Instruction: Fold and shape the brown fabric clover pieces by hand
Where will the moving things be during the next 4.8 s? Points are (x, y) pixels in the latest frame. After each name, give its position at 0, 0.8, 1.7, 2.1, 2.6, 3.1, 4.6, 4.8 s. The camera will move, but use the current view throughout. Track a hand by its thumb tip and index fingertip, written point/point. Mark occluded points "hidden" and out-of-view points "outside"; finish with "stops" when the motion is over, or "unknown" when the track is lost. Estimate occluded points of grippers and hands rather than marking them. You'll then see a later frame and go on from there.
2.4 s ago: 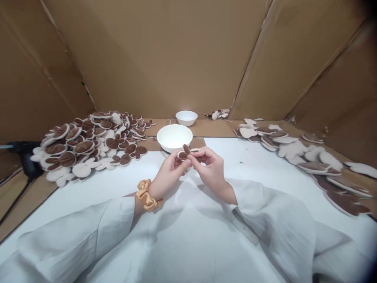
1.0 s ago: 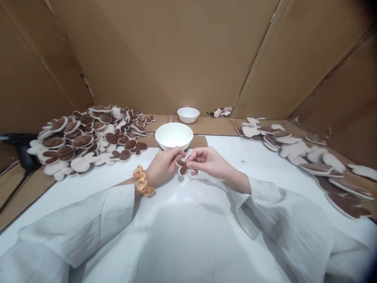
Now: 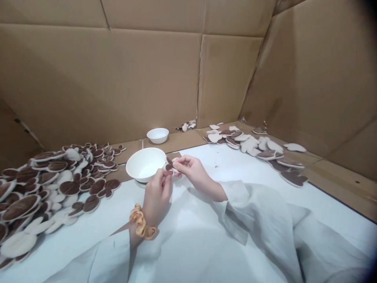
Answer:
brown and white bunny-shaped fabric piece: (171, 165) (179, 179) (176, 165) (199, 134) (186, 143) (174, 164) (170, 184) (170, 182)
white paper bowl with dark band: (146, 167) (146, 167) (146, 167) (146, 167) (145, 167) (146, 150) (149, 153) (149, 153)
left hand: (170, 176)/(171, 179) (176, 177)/(178, 183) (172, 174)/(176, 174) (173, 182)/(177, 179) (157, 191)/(159, 177) (148, 167)/(149, 156) (165, 178)/(163, 186) (166, 178)/(164, 186)
right hand: (171, 164)/(175, 165) (187, 181)/(188, 188) (178, 165)/(180, 168) (199, 133)/(202, 136) (187, 149)/(191, 138) (174, 170)/(177, 157) (171, 175)/(175, 181) (171, 174)/(175, 180)

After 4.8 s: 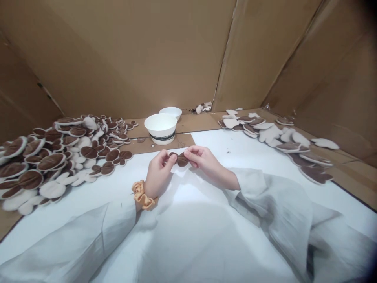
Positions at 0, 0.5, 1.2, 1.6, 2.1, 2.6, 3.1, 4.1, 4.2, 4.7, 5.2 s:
brown and white bunny-shaped fabric piece: (180, 160) (180, 154) (182, 156) (181, 157) (181, 161) (183, 154) (184, 155) (181, 168) (181, 168) (178, 157) (180, 159)
left hand: (176, 156)/(173, 163) (178, 158)/(177, 161) (182, 161)/(179, 163) (182, 160)/(179, 163) (180, 160)/(179, 152) (179, 160)/(177, 146) (178, 160)/(178, 154) (186, 165)/(183, 168) (186, 165)/(184, 168) (180, 159)/(177, 154) (179, 159)/(179, 153)
right hand: (183, 151)/(186, 158) (181, 159)/(182, 156) (188, 153)/(190, 155) (184, 161)/(182, 152) (185, 162)/(189, 159) (187, 156)/(192, 153) (184, 161)/(188, 156) (183, 159)/(185, 165) (183, 158)/(186, 165) (184, 154)/(185, 160) (184, 157)/(184, 151)

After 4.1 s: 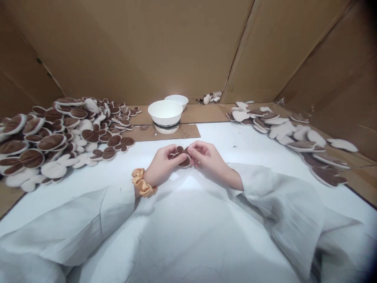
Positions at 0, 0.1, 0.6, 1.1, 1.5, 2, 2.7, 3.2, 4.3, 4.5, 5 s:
brown and white bunny-shaped fabric piece: (183, 157) (183, 157) (180, 146) (183, 148) (184, 149) (183, 152) (182, 151) (181, 150) (184, 148) stops
left hand: (189, 155)/(185, 158) (189, 155)/(186, 158) (183, 148)/(180, 144) (182, 149)/(182, 142) (184, 153)/(182, 144) (179, 153)/(178, 145) (180, 154)/(184, 141) (180, 153)/(182, 145) (181, 154)/(180, 142) (180, 151)/(179, 146) (182, 152)/(180, 148)
right hand: (186, 148)/(188, 155) (187, 147)/(189, 155) (188, 144)/(188, 150) (188, 147)/(187, 141) (184, 156)/(185, 147) (186, 155)/(191, 150) (187, 153)/(191, 149) (187, 148)/(191, 148) (190, 150)/(188, 144) (189, 151)/(189, 146) (187, 154)/(188, 147)

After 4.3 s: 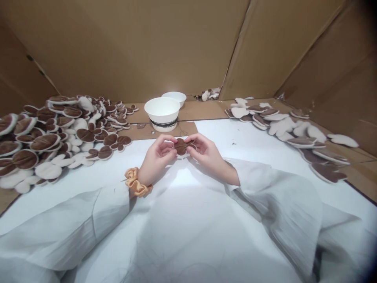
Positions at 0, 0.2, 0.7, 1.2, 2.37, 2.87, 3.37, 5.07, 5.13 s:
brown and white bunny-shaped fabric piece: (181, 146) (181, 147) (184, 146) (181, 145) outside (2, 131) (4, 122) hidden hidden
left hand: (179, 152)/(177, 141) (177, 149)/(177, 145) (179, 151)/(178, 146) (176, 148)/(174, 145) (21, 127)/outside (24, 137)/outside (9, 127)/(7, 124) unknown
right hand: (188, 149)/(185, 143) (186, 150)/(186, 144) (185, 152)/(185, 145) (186, 148)/(188, 136) (193, 157)/(192, 150) (193, 159)/(192, 152) (192, 158)/(191, 153) (264, 130)/(276, 124) (265, 130)/(275, 124)

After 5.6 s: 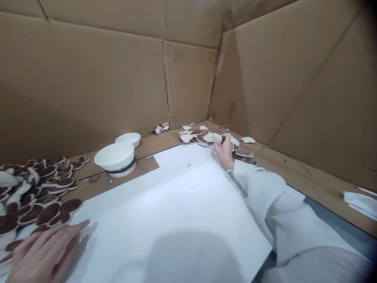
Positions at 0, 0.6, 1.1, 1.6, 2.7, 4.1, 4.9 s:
brown and white bunny-shaped fabric piece: (217, 138) (164, 194) (161, 187) (164, 191) stops
right hand: (216, 143)/(219, 136) (176, 191)/(163, 194) (167, 179)/(164, 182) (164, 201)/(166, 193) (163, 200)/(159, 197) (165, 197)/(163, 194) (169, 193)/(164, 196)

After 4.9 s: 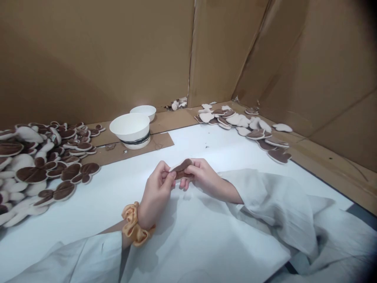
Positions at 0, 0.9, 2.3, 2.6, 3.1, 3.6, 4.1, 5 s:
brown and white bunny-shaped fabric piece: (182, 168) (179, 169) (172, 175) (172, 176) (173, 174) (173, 174) (173, 175) (180, 172)
left hand: (176, 171)/(170, 177) (173, 168)/(168, 176) (167, 176)/(171, 170) (166, 176)/(172, 171) (167, 176)/(173, 170) (168, 176)/(173, 171) (167, 176)/(174, 171) (175, 174)/(175, 176)
right hand: (184, 172)/(178, 174) (185, 166)/(177, 163) (174, 173)/(169, 178) (174, 172)/(169, 178) (177, 172)/(175, 180) (178, 171)/(175, 180) (176, 174)/(181, 181) (189, 169)/(190, 178)

